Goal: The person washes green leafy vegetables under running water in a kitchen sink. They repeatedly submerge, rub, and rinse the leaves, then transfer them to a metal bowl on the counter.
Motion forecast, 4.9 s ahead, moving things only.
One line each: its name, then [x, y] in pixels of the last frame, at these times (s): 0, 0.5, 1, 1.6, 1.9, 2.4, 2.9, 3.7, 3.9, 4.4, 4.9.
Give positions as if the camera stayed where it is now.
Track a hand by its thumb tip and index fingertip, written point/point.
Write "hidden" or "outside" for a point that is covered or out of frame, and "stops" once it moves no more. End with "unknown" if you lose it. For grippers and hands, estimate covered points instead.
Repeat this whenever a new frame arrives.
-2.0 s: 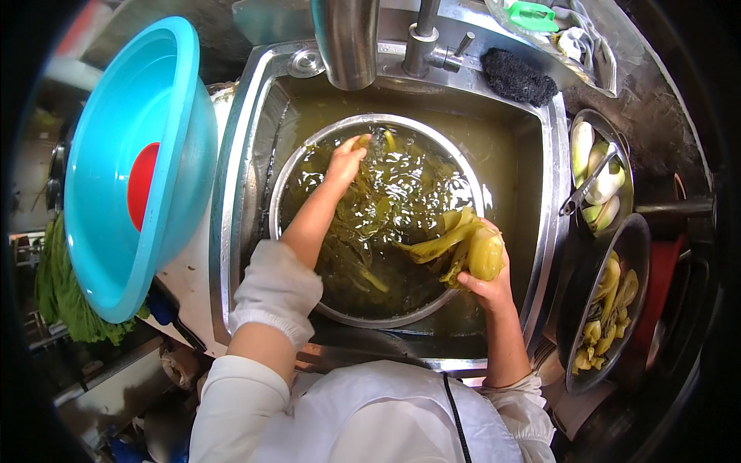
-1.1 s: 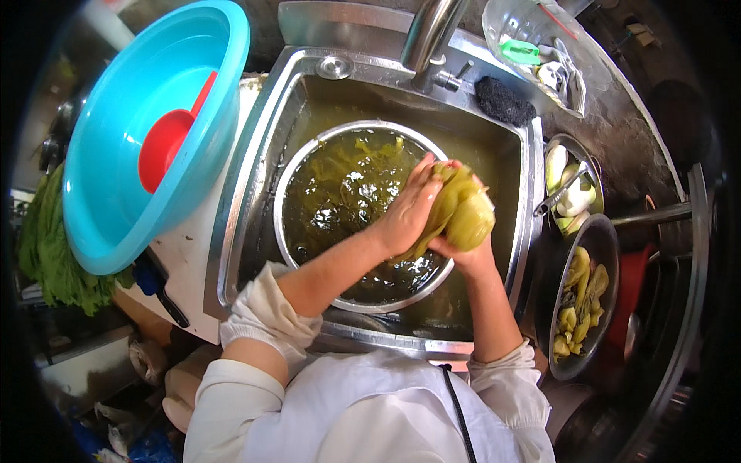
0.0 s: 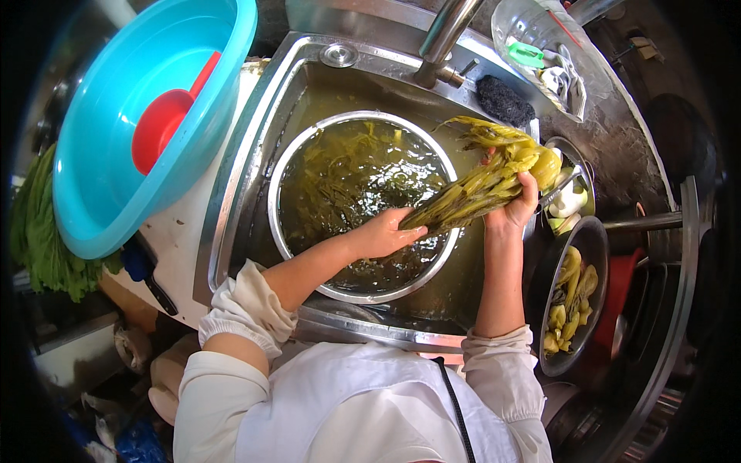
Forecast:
bunch of pickled mustard greens: [492, 178] [504, 186] [530, 181] [508, 187] [494, 186] [492, 189] [453, 185] [360, 206] [242, 223] [151, 265] [165, 260]
black-handled cleaver: [147, 272] [147, 272] [147, 272] [147, 272] [147, 272] [147, 272] [147, 272] [147, 272] [147, 272] [142, 265] [129, 296]
small dark blue cloth: [134, 263] [134, 263] [134, 263] [134, 263] [134, 263] [134, 263] [134, 263] [134, 263] [134, 257] [122, 249] [122, 249]
left hand: [423, 233]/[424, 229] [381, 237]/[377, 230] [339, 235]/[341, 222] [420, 227]/[425, 219] [416, 245]/[423, 210] [445, 245]/[447, 230] [421, 249]/[418, 232] [162, 272]/[153, 264] [150, 258]/[131, 245] [173, 278]/[157, 275] [154, 316]/[152, 314]
right hand: [524, 171]/[514, 143] [534, 181]/[528, 153] [560, 183]/[554, 152] [537, 184]/[529, 153] [523, 185]/[513, 154] [513, 197]/[501, 164] [472, 192]/[457, 155] [367, 232]/[374, 178] [248, 243]/[254, 190] [147, 281]/[152, 236] [159, 260]/[168, 233]

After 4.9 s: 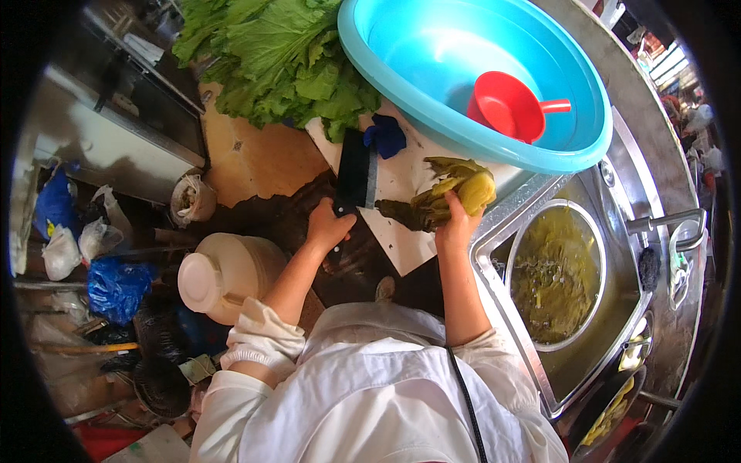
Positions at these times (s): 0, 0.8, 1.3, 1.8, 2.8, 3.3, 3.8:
bunch of pickled mustard greens: [452, 193] [452, 191] [455, 191] [463, 205] [565, 230] [575, 244] [583, 252]
black-handled cleaver: [355, 176] [410, 219] [418, 198] [415, 189] [412, 191] [407, 182] [412, 176]
left hand: [352, 215]/[341, 210] [401, 264]/[385, 254] [404, 248]/[384, 229] [404, 235]/[380, 215] [404, 229]/[388, 216] [400, 205]/[395, 207] [457, 227]/[457, 201]
right hand: [454, 190]/[473, 178] [467, 179]/[478, 171] [465, 182]/[478, 173] [480, 199]/[475, 191] [594, 235]/[589, 208] [606, 255]/[603, 226] [618, 265]/[612, 232]

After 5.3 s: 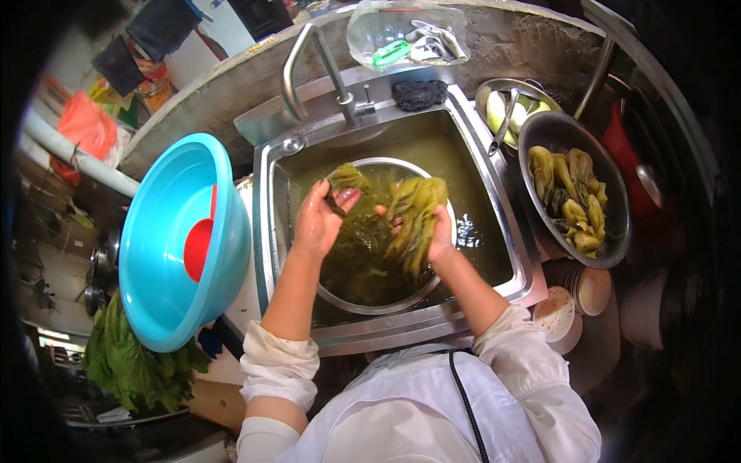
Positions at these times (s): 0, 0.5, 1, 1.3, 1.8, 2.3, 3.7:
bunch of pickled mustard greens: [412, 216] [429, 190] [441, 124] [572, 75] [570, 179] [539, 189] hidden
left hand: [324, 185]/[334, 177] [395, 232]/[396, 242] [380, 240]/[380, 246] [335, 247]/[340, 252] [346, 245]/[342, 248] [286, 280]/[278, 278] [380, 286]/[373, 278]
right hand: [434, 201]/[401, 193] [447, 174]/[424, 168] [466, 102]/[441, 93] [599, 46]/[587, 41] [573, 175]/[585, 171] [520, 135]/[518, 107] [374, 199]/[379, 189]

